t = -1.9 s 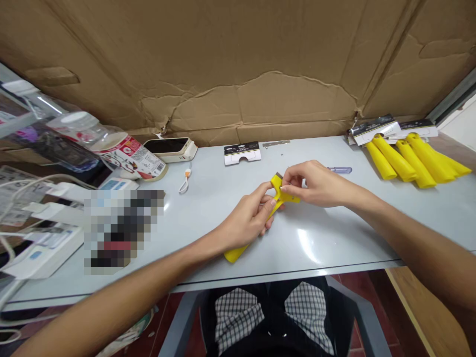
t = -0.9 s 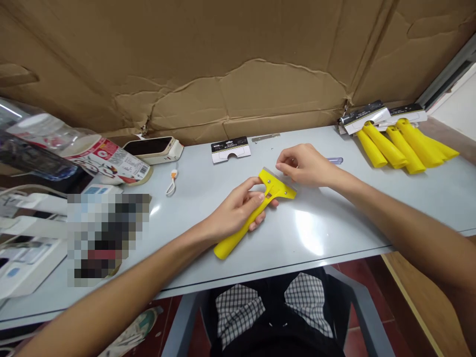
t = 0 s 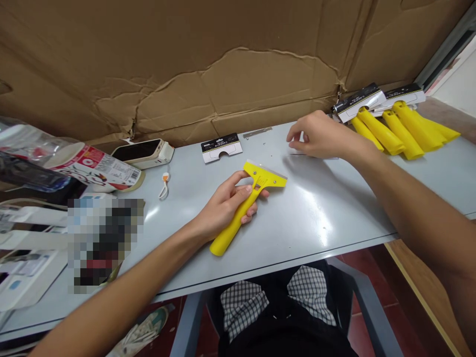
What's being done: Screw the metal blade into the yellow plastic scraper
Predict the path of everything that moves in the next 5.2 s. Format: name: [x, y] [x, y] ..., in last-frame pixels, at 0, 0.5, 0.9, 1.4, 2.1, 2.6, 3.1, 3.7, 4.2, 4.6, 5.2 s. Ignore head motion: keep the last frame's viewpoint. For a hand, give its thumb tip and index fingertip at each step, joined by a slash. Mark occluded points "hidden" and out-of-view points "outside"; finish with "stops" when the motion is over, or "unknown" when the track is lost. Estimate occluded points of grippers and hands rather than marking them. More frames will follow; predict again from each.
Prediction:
small screwdriver with translucent handle: [303, 154] [303, 154] [303, 154] [315, 155] [277, 170] [278, 170] [280, 166] [275, 166] [270, 161] [264, 157] [268, 160]
left hand: [257, 186]/[259, 180] [260, 188]/[263, 181] [260, 189]/[265, 182] [250, 181]/[251, 174] [254, 182]/[253, 177] [252, 183]/[254, 177] [253, 183]/[253, 178] [253, 182]/[249, 179] [247, 179]/[242, 176] stops
right hand: [289, 150]/[289, 149] [262, 172]/[266, 177] [258, 170]/[270, 177] [317, 160]/[323, 152] [282, 177]/[279, 174] [284, 176]/[279, 174] [285, 172]/[281, 171] [275, 170]/[277, 172] [268, 164]/[261, 164] [267, 156]/[259, 156] [263, 160]/[263, 160]

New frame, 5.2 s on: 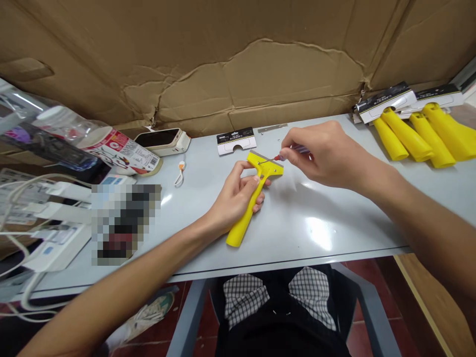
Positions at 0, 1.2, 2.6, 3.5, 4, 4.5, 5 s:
right hand: [280, 156]/[279, 156] [288, 153]/[288, 151] [290, 162]/[287, 153] [288, 152]/[295, 154] [287, 151]/[293, 152] [286, 151]/[303, 159] [291, 159]/[295, 155]

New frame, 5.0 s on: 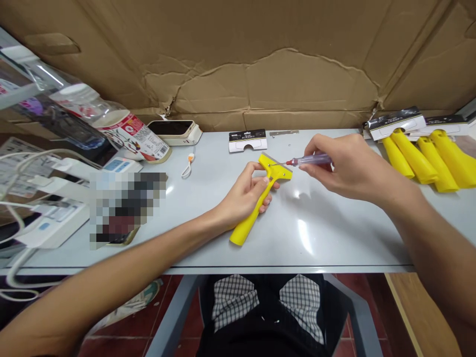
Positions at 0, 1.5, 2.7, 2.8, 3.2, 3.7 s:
yellow plastic scraper: [257, 201] [260, 202] [260, 195] [259, 194] [277, 171] [279, 181]
small screwdriver with translucent handle: [300, 161] [299, 175] [332, 151] stops
left hand: [270, 177]/[268, 174] [273, 180]/[272, 175] [274, 170]/[277, 167] [273, 169]/[277, 167] [281, 186]/[281, 191] [292, 206]/[280, 190]
right hand: [305, 166]/[309, 163] [304, 182]/[294, 181] [287, 163]/[286, 160] [279, 167]/[281, 161] [304, 139]/[306, 142] [271, 175]/[275, 175]

